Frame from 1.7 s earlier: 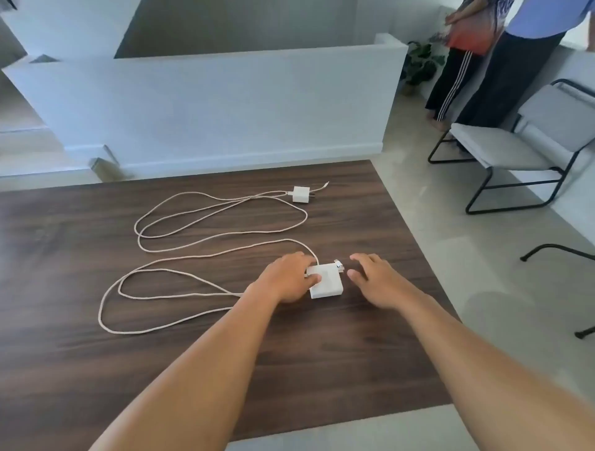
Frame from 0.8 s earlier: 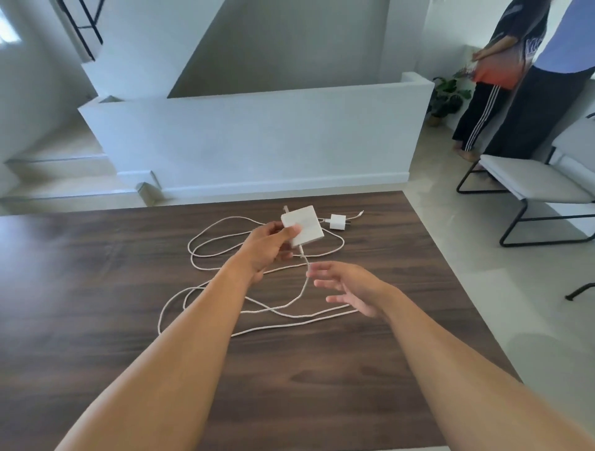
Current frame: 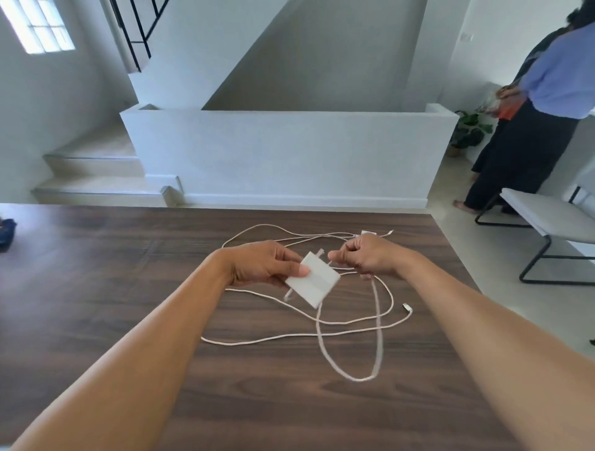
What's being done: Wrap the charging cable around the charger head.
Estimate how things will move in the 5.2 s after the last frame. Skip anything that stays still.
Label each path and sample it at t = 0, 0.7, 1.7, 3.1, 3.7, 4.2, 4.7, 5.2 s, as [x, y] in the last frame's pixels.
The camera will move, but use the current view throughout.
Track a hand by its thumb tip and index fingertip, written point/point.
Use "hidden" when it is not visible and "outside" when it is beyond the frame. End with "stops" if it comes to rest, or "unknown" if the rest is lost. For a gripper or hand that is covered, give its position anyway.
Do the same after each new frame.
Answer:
large white square charger with attached cable: [314, 280] [282, 245] [307, 284] [286, 259] [286, 273] [275, 288] [269, 261] [268, 256]
left hand: [308, 273]/[313, 276] [276, 240]/[276, 254] [296, 275]/[302, 286] [275, 252]/[282, 265] [274, 263]/[280, 280] [269, 278]/[265, 291] [266, 251]/[266, 266] [258, 248]/[263, 262]
right hand: [325, 255]/[340, 268] [290, 260]/[283, 256] [309, 266]/[312, 279] [298, 291]/[290, 282] [299, 277]/[297, 290] [284, 271]/[294, 285] [278, 264]/[277, 268] [279, 284]/[274, 283]

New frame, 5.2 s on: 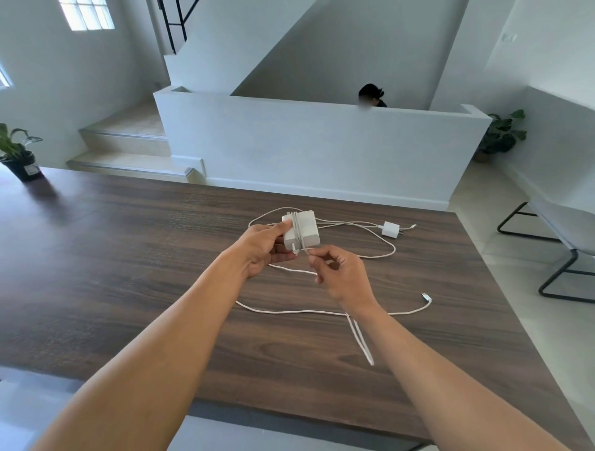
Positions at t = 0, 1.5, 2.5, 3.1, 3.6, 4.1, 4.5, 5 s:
large white square charger with attached cable: [301, 231] [302, 218] [314, 187] [316, 210] [291, 182] [295, 159] [267, 175] [263, 184]
left hand: [292, 222]/[296, 236] [294, 211]/[290, 224] [307, 186]/[305, 193] [311, 215]/[313, 194] [287, 184]/[284, 168] [289, 159]/[286, 144] [264, 176]/[257, 163] [259, 184]/[253, 174]
right hand: [310, 257]/[306, 255] [327, 225]/[318, 234] [338, 253]/[327, 265] [347, 268]/[341, 282] [367, 255]/[367, 259] [419, 222]/[414, 221] [431, 232]/[426, 241] [441, 223]/[439, 227]

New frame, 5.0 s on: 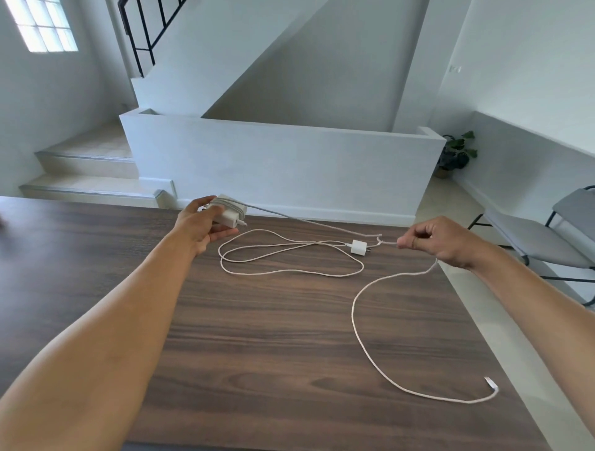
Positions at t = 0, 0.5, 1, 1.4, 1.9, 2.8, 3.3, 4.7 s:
large white square charger with attached cable: [228, 211] [222, 218] [236, 217] [279, 226] [272, 221] [281, 244] [293, 249] [273, 255]
left hand: [225, 210]/[218, 201] [218, 217]/[215, 204] [232, 218]/[232, 202] [274, 227]/[278, 211] [265, 221]/[270, 206] [272, 242]/[282, 236] [283, 246]/[288, 237] [268, 247]/[270, 244]
right hand: [398, 243]/[397, 246] [416, 230]/[421, 235] [382, 310]/[381, 310] [302, 245]/[301, 242] [310, 248]/[305, 259] [305, 269]/[306, 287] [301, 269]/[302, 283] [284, 250]/[279, 241]

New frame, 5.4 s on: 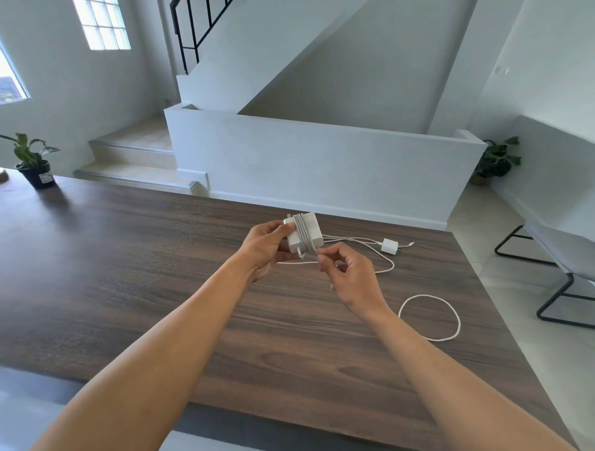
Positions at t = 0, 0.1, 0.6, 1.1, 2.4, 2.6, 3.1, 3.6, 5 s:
large white square charger with attached cable: [304, 232] [307, 232] [317, 255] [306, 261] [313, 250] [316, 256] [307, 224] [318, 225] [320, 233]
left hand: [295, 226]/[301, 230] [297, 225]/[305, 228] [309, 243]/[319, 243] [303, 250]/[308, 248] [306, 236]/[316, 238] [311, 242]/[319, 243] [300, 211]/[304, 219] [310, 212]/[316, 222] [310, 220]/[314, 230]
right hand: [319, 255]/[316, 255] [318, 255]/[317, 257] [326, 259]/[327, 274] [320, 242]/[330, 256] [334, 238]/[333, 247] [330, 236]/[336, 248] [319, 232]/[312, 226] [331, 249]/[328, 252] [335, 250]/[328, 256]

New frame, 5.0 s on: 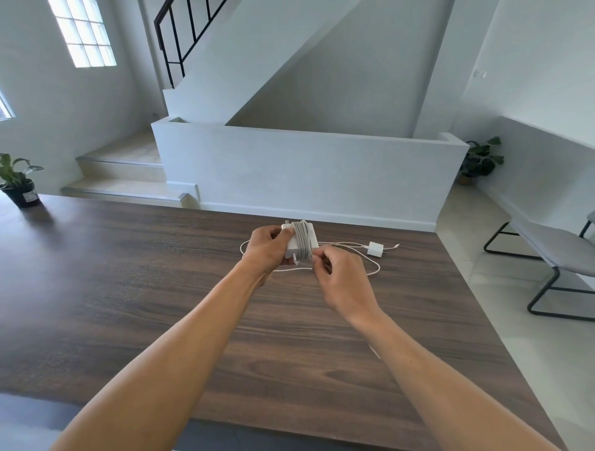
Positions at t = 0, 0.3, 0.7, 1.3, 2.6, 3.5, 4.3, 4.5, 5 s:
large white square charger with attached cable: [300, 240] [300, 234] [312, 256] [299, 260] [296, 283] [302, 266] [285, 252] [291, 263] [291, 262]
left hand: [292, 228]/[296, 237] [289, 223]/[296, 230] [305, 241]/[317, 246] [295, 246]/[298, 254] [297, 269]/[300, 262] [294, 253]/[299, 246] [281, 243]/[279, 237] [286, 253]/[287, 245] [288, 254]/[292, 247]
right hand: [315, 256]/[309, 262] [312, 263]/[307, 270] [326, 264]/[322, 275] [311, 240]/[313, 258] [297, 247]/[300, 255] [331, 249]/[327, 262] [297, 243]/[290, 251] [297, 217]/[285, 223] [275, 213]/[267, 233]

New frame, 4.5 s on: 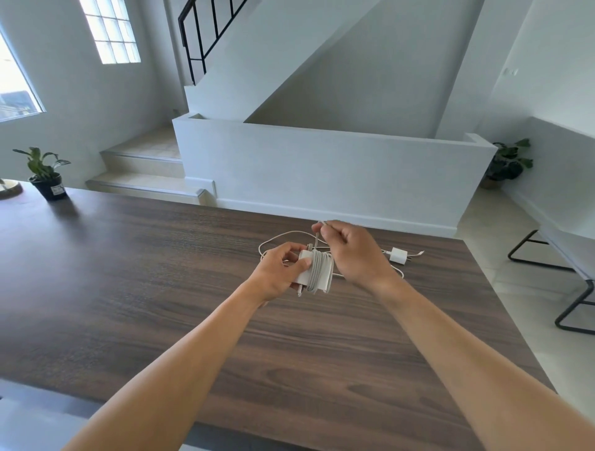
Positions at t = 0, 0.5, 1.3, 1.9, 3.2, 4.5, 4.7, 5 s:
large white square charger with attached cable: [316, 271] [316, 270] [308, 263] [301, 249] [298, 256] [300, 277] [296, 280] [288, 265]
left hand: [310, 260]/[311, 251] [311, 260]/[315, 253] [298, 254]/[309, 252] [295, 240]/[303, 236] [294, 247]/[304, 244] [293, 267]/[302, 265] [290, 268]/[296, 268] [284, 253]/[288, 256]
right hand: [325, 224]/[312, 229] [302, 218]/[293, 239] [365, 259]/[362, 277] [306, 240]/[309, 234] [311, 251]/[308, 266] [308, 257]/[310, 271] [307, 255]/[315, 272] [300, 257]/[299, 268]

